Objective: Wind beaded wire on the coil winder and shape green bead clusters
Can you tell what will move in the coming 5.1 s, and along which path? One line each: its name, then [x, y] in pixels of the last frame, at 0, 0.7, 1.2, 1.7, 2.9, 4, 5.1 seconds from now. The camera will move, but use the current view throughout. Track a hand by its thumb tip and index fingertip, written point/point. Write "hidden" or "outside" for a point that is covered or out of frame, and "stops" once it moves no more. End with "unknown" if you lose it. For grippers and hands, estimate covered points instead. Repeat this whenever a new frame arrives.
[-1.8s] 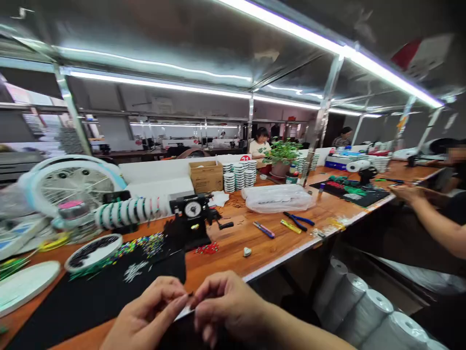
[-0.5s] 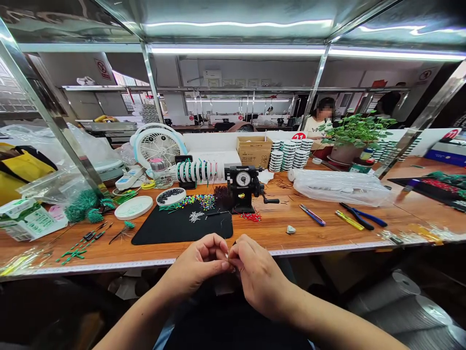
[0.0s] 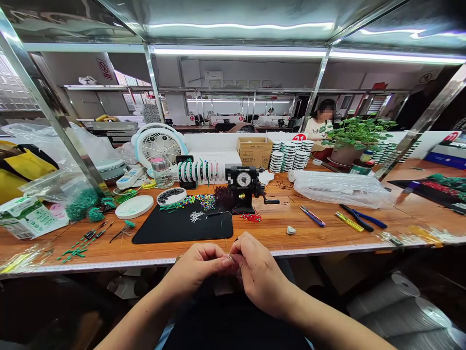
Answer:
thin beaded wire: [229, 257] [229, 258] [229, 259] [221, 265] [183, 273] [212, 214] [223, 179]
small black thread snips: [217, 214] [217, 214] [217, 214] [217, 214] [210, 215] [217, 221] [219, 204]
left hand: [233, 261]/[231, 268] [233, 266]/[232, 275] [233, 261]/[230, 268] [227, 266]/[225, 277] [182, 266]/[184, 279] [214, 212]/[214, 223] [225, 179]/[226, 184]
right hand: [240, 254]/[235, 259] [232, 264]/[225, 267] [232, 262]/[229, 269] [222, 269]/[227, 272] [217, 213]/[214, 214] [220, 208]/[217, 212] [223, 157]/[220, 159]

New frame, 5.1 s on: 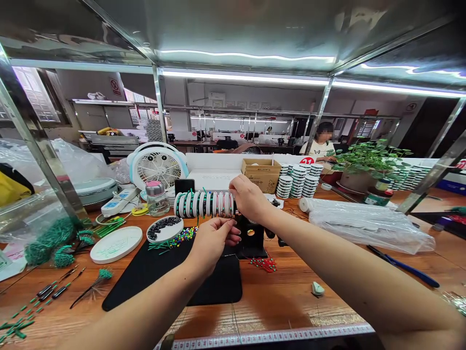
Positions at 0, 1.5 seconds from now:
thin beaded wire: [234, 218] [193, 239]
left hand: [237, 219]/[238, 225] [188, 230]/[184, 248]
right hand: [234, 189]/[230, 191] [204, 252]/[197, 266]

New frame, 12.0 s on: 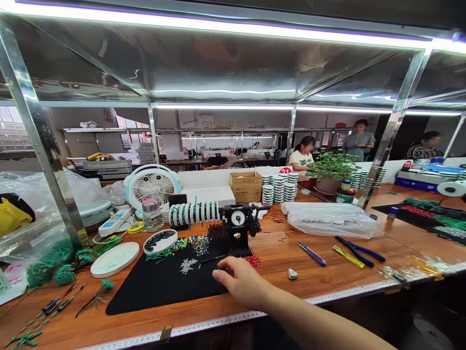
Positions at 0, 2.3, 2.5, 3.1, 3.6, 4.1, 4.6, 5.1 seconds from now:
thin beaded wire: hidden hidden hidden [198, 293] [214, 235] [209, 234] [210, 231] [214, 236]
black coil winder crank handle: [262, 208] [266, 241] [268, 241] [269, 227] [267, 216] stops
right hand: [216, 269]/[216, 269] [267, 244]/[268, 246] [268, 245]/[270, 248] [269, 230]/[273, 233] [265, 220]/[268, 224] [266, 220]/[267, 223] [267, 219]/[268, 223] [266, 218]/[265, 221]

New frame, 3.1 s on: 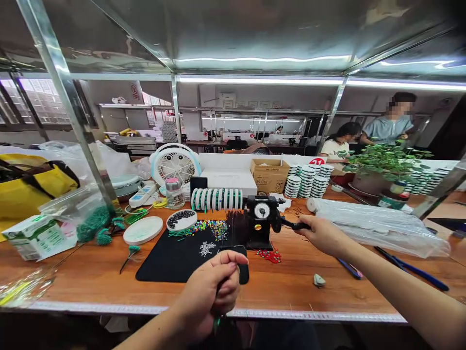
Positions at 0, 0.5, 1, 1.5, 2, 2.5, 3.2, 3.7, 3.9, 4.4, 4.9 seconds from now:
thin beaded wire: [222, 292] [241, 222] [237, 219] [242, 214] [243, 221] [241, 212] [239, 223] [236, 222] [236, 223] [236, 236] [241, 257]
black coil winder crank handle: [299, 226] [298, 214] [298, 214] [299, 214] [298, 213] [295, 210] [295, 209] [281, 214] stops
left hand: [238, 265]/[243, 265] [236, 212]/[245, 214] [236, 218]/[249, 234] [231, 214]/[253, 223] [230, 219]/[250, 228] [235, 211]/[250, 229] [235, 202]/[244, 218] [232, 200]/[242, 219] [236, 210]/[242, 222] [241, 236]/[242, 242] [218, 214]/[228, 208]
right hand: [297, 228]/[301, 233] [294, 217]/[297, 222] [295, 217]/[295, 221] [296, 216]/[297, 221] [295, 215]/[293, 217] [292, 212]/[289, 213] [293, 210]/[288, 209] [255, 197]/[251, 185] [233, 196]/[231, 187] [231, 186]/[231, 193] [231, 184]/[237, 192]

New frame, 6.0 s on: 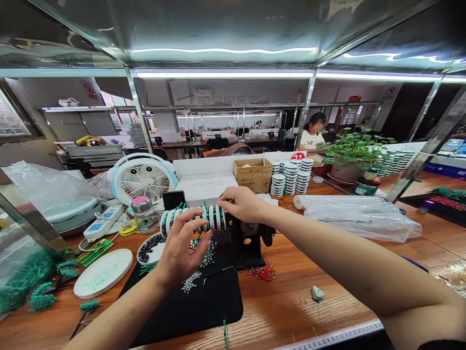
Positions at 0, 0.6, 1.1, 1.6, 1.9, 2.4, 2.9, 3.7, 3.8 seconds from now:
left hand: [206, 233]/[209, 222] [203, 228]/[206, 221] [208, 226]/[214, 219] [219, 218]/[226, 214] [215, 192]/[214, 193] [223, 177]/[221, 180] [216, 178]/[210, 182] [223, 186]/[220, 188] [227, 188]/[225, 192]
right hand: [220, 203]/[219, 208] [218, 213]/[210, 208] [214, 203]/[228, 213] [214, 204]/[227, 213] [218, 202]/[220, 202] [216, 229]/[222, 201] stops

